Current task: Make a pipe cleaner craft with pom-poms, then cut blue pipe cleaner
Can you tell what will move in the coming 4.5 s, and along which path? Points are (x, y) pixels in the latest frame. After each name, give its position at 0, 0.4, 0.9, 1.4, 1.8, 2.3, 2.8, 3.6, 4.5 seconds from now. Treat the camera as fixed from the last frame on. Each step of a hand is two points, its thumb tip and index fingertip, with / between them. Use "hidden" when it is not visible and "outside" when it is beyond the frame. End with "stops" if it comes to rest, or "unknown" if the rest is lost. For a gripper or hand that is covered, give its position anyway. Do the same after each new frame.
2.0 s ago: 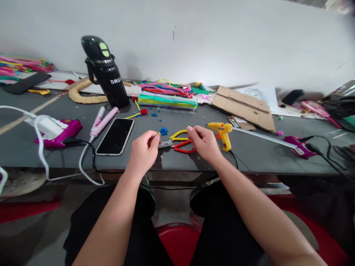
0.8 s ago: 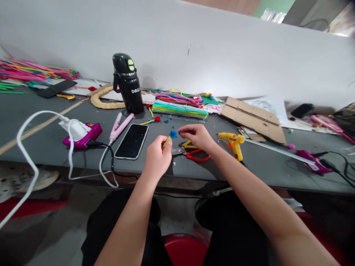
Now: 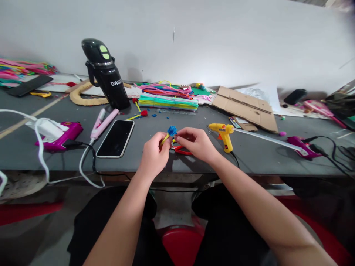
yellow hot glue gun: (224, 132) (224, 132) (224, 132) (222, 130) (215, 125) (200, 138) stops
small blue pipe cleaner piece: hidden (183, 133) (203, 150) (218, 141) (213, 149) (203, 165) (199, 163) stops
right hand: (176, 140)/(175, 138) (185, 132)/(185, 134) (207, 149)/(208, 152) (220, 142)/(220, 144) (211, 136)/(213, 138) (206, 164)/(205, 164) (203, 162)/(202, 163) stops

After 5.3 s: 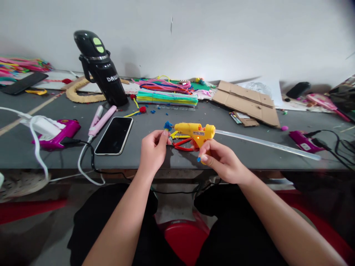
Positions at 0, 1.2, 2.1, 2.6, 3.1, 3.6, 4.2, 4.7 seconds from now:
blue pipe cleaner flower with yellow stem: (168, 126) (169, 126) (170, 124) (173, 127) (176, 129) (182, 133) (185, 136) (185, 136)
yellow hot glue gun: (198, 133) (199, 131) (217, 115) (217, 118) (198, 125) stops
small blue pipe cleaner piece: (199, 160) (199, 157) hidden hidden hidden (190, 139) (189, 136) hidden
left hand: (169, 132)/(171, 136) (169, 132)/(171, 138) (169, 131)/(172, 134) (173, 133)/(175, 136) (175, 134)/(177, 140) (181, 138)/(181, 145) (183, 140)/(183, 147) (183, 141)/(183, 148)
right hand: (202, 158)/(202, 158) (203, 156)/(203, 156) (212, 128)/(213, 129) (217, 131)/(217, 132) (212, 133)/(212, 134) (193, 141)/(193, 142) (194, 137)/(193, 140) (194, 137)/(191, 139)

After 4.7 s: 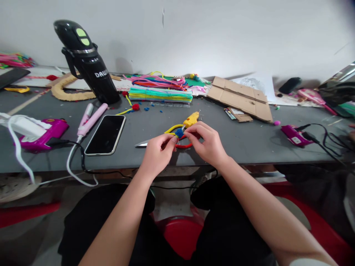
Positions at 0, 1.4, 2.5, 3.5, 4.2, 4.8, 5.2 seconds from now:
blue pipe cleaner flower with yellow stem: (179, 133) (180, 132) (180, 132) (174, 136) (175, 141) (177, 146) (177, 148)
left hand: (177, 138)/(178, 145) (179, 138)/(179, 143) (179, 138)/(180, 143) (171, 137)/(171, 147) (171, 140)/(168, 150) (174, 145)/(170, 154) (175, 147)/(169, 157)
right hand: (188, 134)/(185, 136) (185, 134)/(187, 139) (186, 137)/(186, 138) (194, 131)/(194, 131) (183, 143)/(179, 137) (181, 144)/(178, 143) (181, 147)/(178, 145)

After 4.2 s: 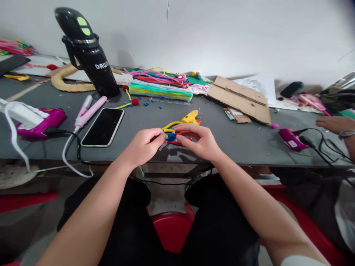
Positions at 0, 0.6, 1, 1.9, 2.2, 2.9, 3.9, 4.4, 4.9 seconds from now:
blue pipe cleaner flower with yellow stem: (171, 137) (173, 142) (173, 144) (165, 142) (155, 136) (151, 134) stops
left hand: (167, 136)/(163, 146) (170, 141)/(165, 150) (170, 143)/(164, 152) (160, 140)/(155, 150) (150, 134)/(148, 144) (146, 132)/(143, 142) stops
right hand: (179, 139)/(175, 133) (176, 140)/(173, 139) (176, 143)/(173, 141) (169, 109)/(167, 109) (153, 104)/(152, 103) (150, 102)/(149, 102) (145, 105)/(145, 106) (155, 105)/(150, 105) (145, 104)/(146, 105)

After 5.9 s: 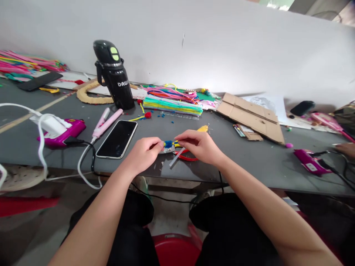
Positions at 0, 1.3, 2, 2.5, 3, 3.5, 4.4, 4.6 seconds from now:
left hand: (165, 144)/(161, 153) (168, 146)/(166, 153) (170, 147)/(166, 155) stops
right hand: (180, 143)/(176, 142) (176, 148)/(182, 140) (176, 151)/(175, 143) (180, 158)/(174, 139) (174, 148)/(174, 144) (179, 154)/(173, 140) (176, 153)/(172, 146) (176, 151)/(172, 146)

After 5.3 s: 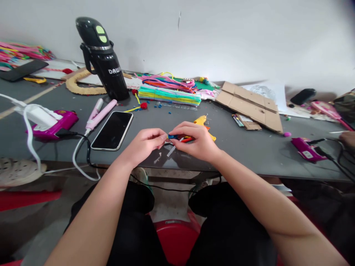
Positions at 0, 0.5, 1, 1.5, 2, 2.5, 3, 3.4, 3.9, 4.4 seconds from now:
right hand: (174, 143)/(168, 137) (176, 144)/(168, 129) (175, 142)/(171, 138) (176, 144)/(171, 137) (175, 144)/(168, 131) (181, 135)/(173, 129) (188, 120)/(188, 129) (183, 141)/(179, 127) (178, 139)/(176, 134) (179, 143)/(174, 132)

